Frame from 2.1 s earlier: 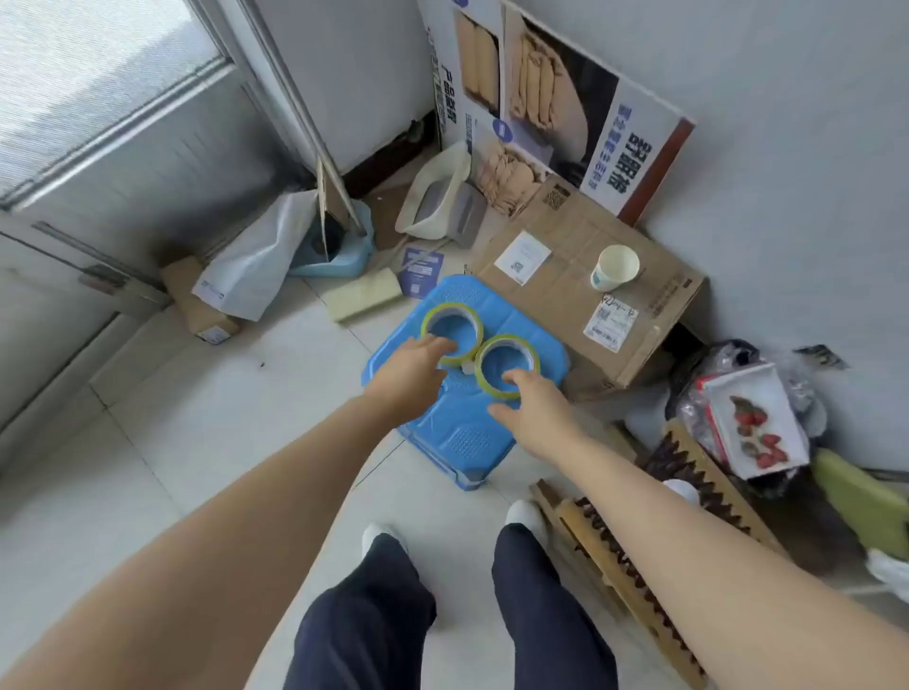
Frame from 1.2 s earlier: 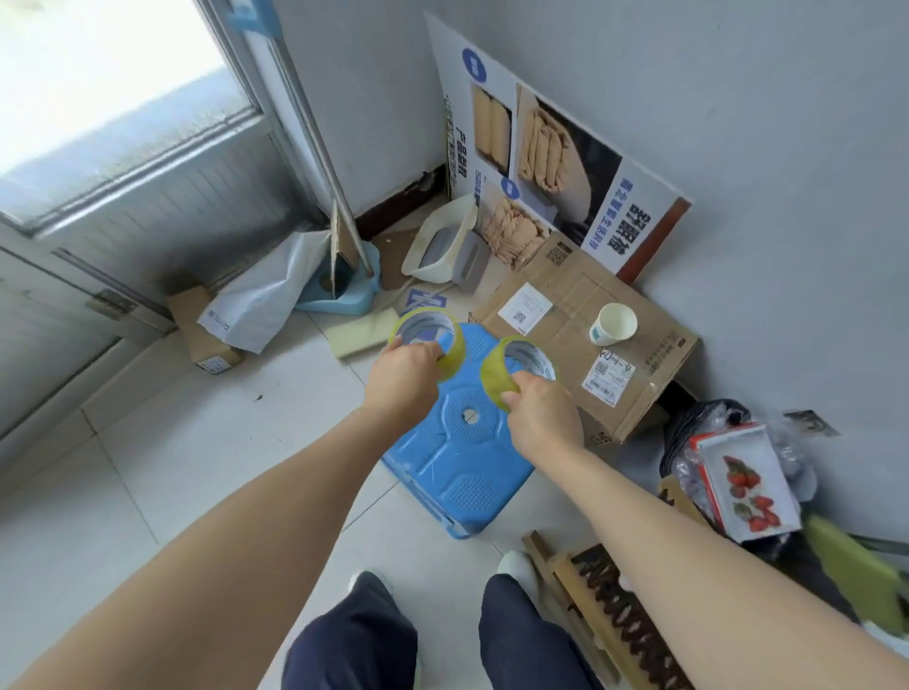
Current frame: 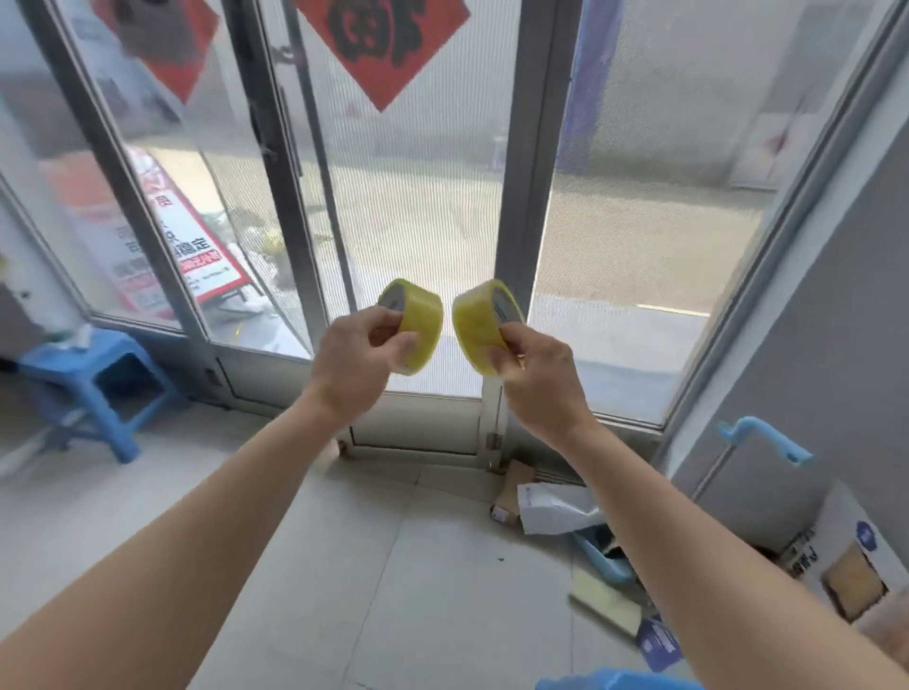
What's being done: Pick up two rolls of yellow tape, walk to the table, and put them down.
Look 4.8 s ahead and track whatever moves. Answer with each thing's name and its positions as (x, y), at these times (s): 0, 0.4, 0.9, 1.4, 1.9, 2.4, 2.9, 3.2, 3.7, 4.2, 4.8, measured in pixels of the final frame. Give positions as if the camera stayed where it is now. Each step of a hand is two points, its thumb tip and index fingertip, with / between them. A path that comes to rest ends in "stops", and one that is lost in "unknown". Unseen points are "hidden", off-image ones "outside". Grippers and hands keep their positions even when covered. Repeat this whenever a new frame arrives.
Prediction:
yellow tape roll: (411, 326) (227, 303) (90, 265) outside outside outside outside outside outside outside outside
yellow tape roll: (487, 326) (306, 291) (173, 245) (32, 237) outside outside outside outside outside outside outside
left hand: (415, 333)/(421, 322) (235, 303)/(236, 293) (96, 270)/(97, 261) outside outside outside outside outside outside outside outside
right hand: (494, 350)/(492, 365) (316, 309)/(312, 317) (188, 262)/(189, 270) (51, 257)/(69, 268) outside outside outside outside outside outside outside

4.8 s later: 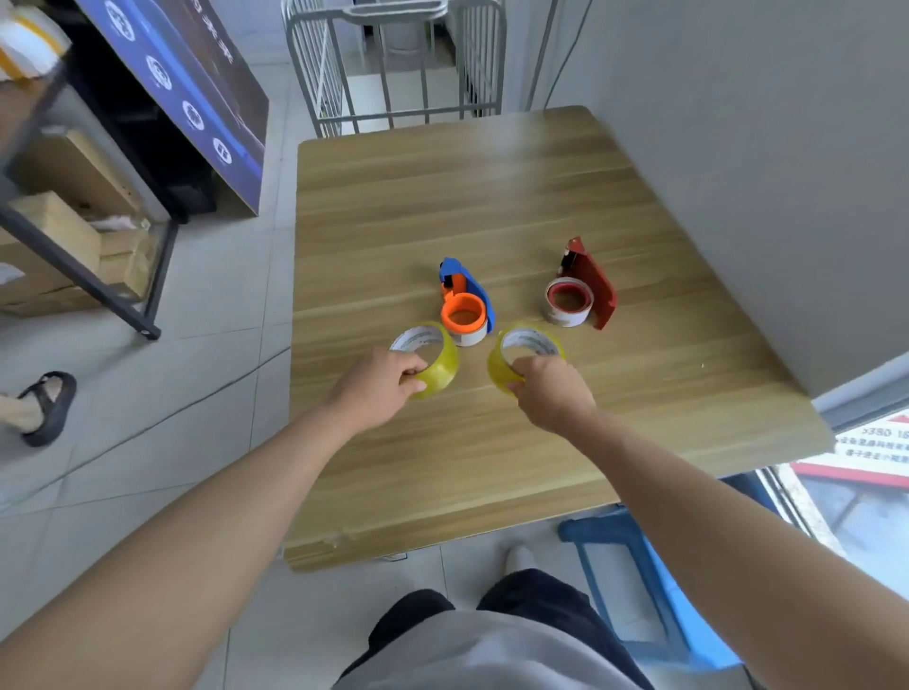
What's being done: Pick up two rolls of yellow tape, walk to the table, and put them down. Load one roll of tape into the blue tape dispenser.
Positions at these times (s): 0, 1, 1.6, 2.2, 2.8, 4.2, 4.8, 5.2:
yellow tape roll: (425, 357) (439, 383) stops
yellow tape roll: (525, 359) (549, 359) (545, 365) stops
blue and orange tape dispenser: (466, 302) (466, 302) (466, 302) (470, 252) (465, 159) (476, 209) (473, 252) (472, 253)
empty white tape core: (464, 329) (464, 329) (464, 329) (471, 282) (443, 192) (384, 266) (390, 325) (385, 321)
left hand: (420, 382)/(426, 375) (437, 407)/(436, 404) (459, 327)/(465, 319) (462, 285)/(459, 291) (452, 223)/(446, 203) (382, 288)/(376, 297) (373, 343)/(391, 344) (411, 321)/(418, 324)
right hand: (513, 376)/(518, 373) (539, 371)/(538, 378) (512, 330)/(509, 331) (501, 250)/(512, 269) (449, 165)/(460, 173) (448, 220)/(463, 220) (449, 254)/(461, 257) (447, 256)/(463, 258)

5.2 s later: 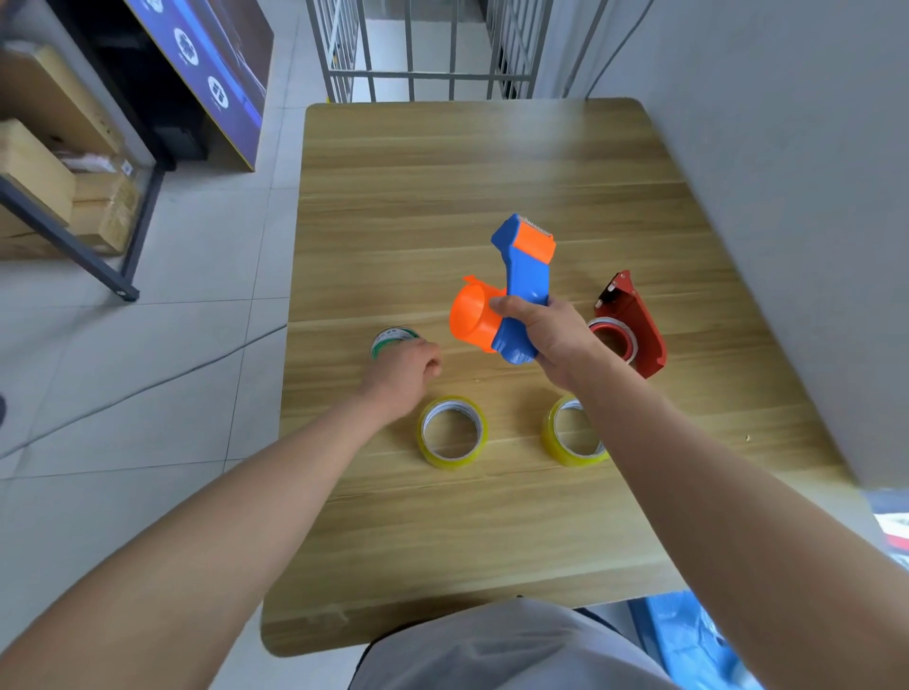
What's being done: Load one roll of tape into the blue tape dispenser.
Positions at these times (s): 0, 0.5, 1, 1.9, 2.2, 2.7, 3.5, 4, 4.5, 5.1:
yellow tape roll: (452, 431) (459, 430) (459, 372) (452, 290) (452, 272) (443, 276) (447, 243) (438, 241) (422, 238) (428, 248)
blue and orange tape dispenser: (511, 292) (531, 305) (549, 286) (544, 214) (533, 206) (504, 231) (527, 220) (518, 215) (537, 211) (533, 212)
left hand: (430, 363)/(437, 366) (482, 456)/(454, 449) (458, 368)/(462, 379) (430, 316)/(444, 271) (400, 281)/(465, 234) (438, 258)/(449, 206) (449, 243)/(438, 222) (439, 230)/(432, 219) (432, 231)/(441, 222) (432, 200)/(440, 215)
right hand: (487, 304)/(503, 304) (505, 322)/(525, 318) (521, 302)/(545, 300) (512, 244)/(548, 232) (502, 237)/(531, 223) (469, 265)/(495, 248) (491, 253)/(523, 240) (484, 255)/(513, 236) (502, 244)/(537, 232) (497, 247)/(533, 230)

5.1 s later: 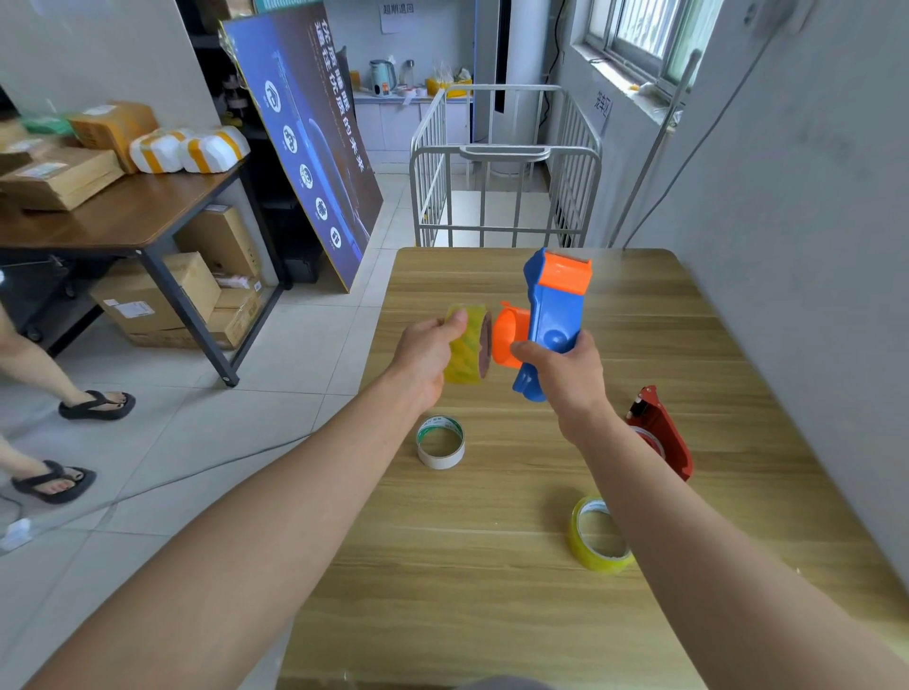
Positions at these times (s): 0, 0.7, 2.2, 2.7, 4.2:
blue and orange tape dispenser: (547, 323) (532, 324) (517, 337) (502, 335) (472, 376)
left hand: (471, 310)/(476, 320) (456, 329)/(465, 325) (462, 329)/(461, 330) (482, 318)/(465, 353) (466, 339)/(475, 344)
right hand: (514, 344)/(544, 335) (502, 347)/(530, 336) (487, 366)/(512, 349) (478, 356)/(497, 348) (462, 429)/(446, 389)

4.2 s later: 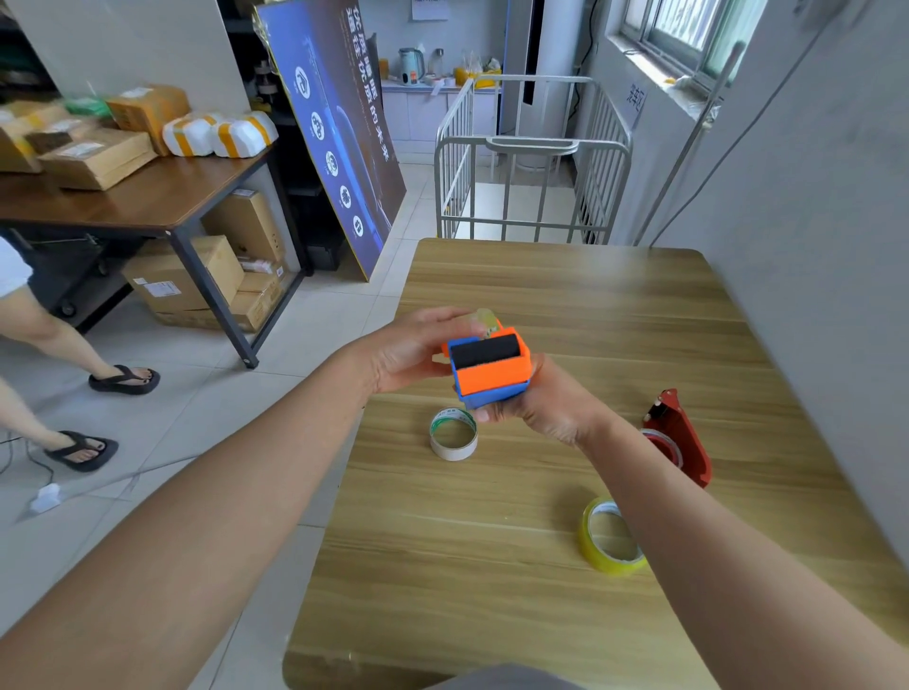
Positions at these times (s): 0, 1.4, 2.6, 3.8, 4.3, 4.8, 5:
yellow tape roll: (480, 330) (485, 335) hidden (493, 441) (514, 448) (527, 465) (537, 466)
blue and orange tape dispenser: (490, 368) (488, 375) (490, 380) (500, 397) (504, 401) (507, 421) (508, 418)
left hand: (486, 331)/(494, 337) (484, 335)/(492, 322) (487, 339)/(485, 335) (453, 338)/(455, 340) (459, 323)/(453, 322) (432, 299)/(427, 297) (457, 307)/(450, 306)
right hand: (477, 421)/(463, 381) (485, 428)/(472, 392) (483, 434)/(468, 402) (500, 419)/(499, 455) (496, 423)/(510, 449) (492, 436)/(500, 460) (489, 426)/(505, 451)

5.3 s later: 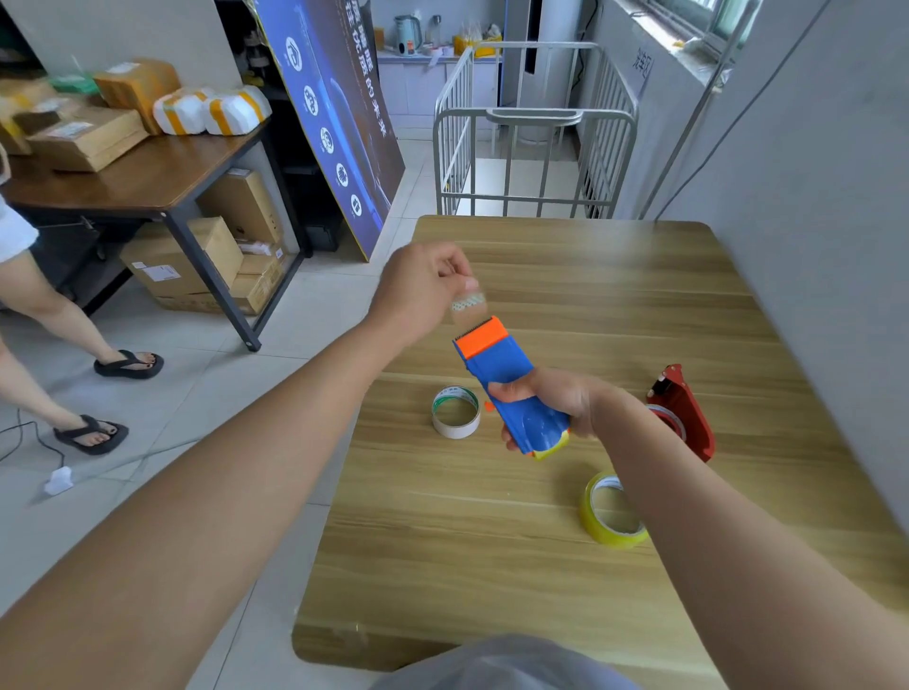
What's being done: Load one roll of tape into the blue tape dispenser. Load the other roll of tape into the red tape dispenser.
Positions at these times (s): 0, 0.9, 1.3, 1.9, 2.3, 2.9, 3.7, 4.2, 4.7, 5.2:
yellow tape roll: (543, 438) (549, 454) (543, 453) (563, 471) (541, 482) (538, 485) (535, 489) (535, 489) (535, 489) hidden
blue and orange tape dispenser: (510, 386) (527, 402) (523, 401) (533, 438) (509, 470) (511, 487) (511, 487) (511, 487) (511, 487) hidden
left hand: (470, 283)/(466, 286) (507, 385)/(511, 386) (495, 384)/(509, 380) (487, 453)/(503, 431) (465, 493)/(467, 473) (447, 495)/(442, 465) (465, 399)/(478, 393) (633, 389)/(649, 389) (693, 423)/(689, 434) (668, 438)/(673, 445)
right hand: (486, 398)/(498, 413) (513, 416)/(505, 414) (507, 417)/(505, 411) (526, 462)/(539, 455) (512, 509)/(514, 497) (508, 478)/(517, 474) (499, 389)/(502, 398) (665, 388)/(664, 397) (776, 407)/(762, 419) (759, 425)/(747, 436)

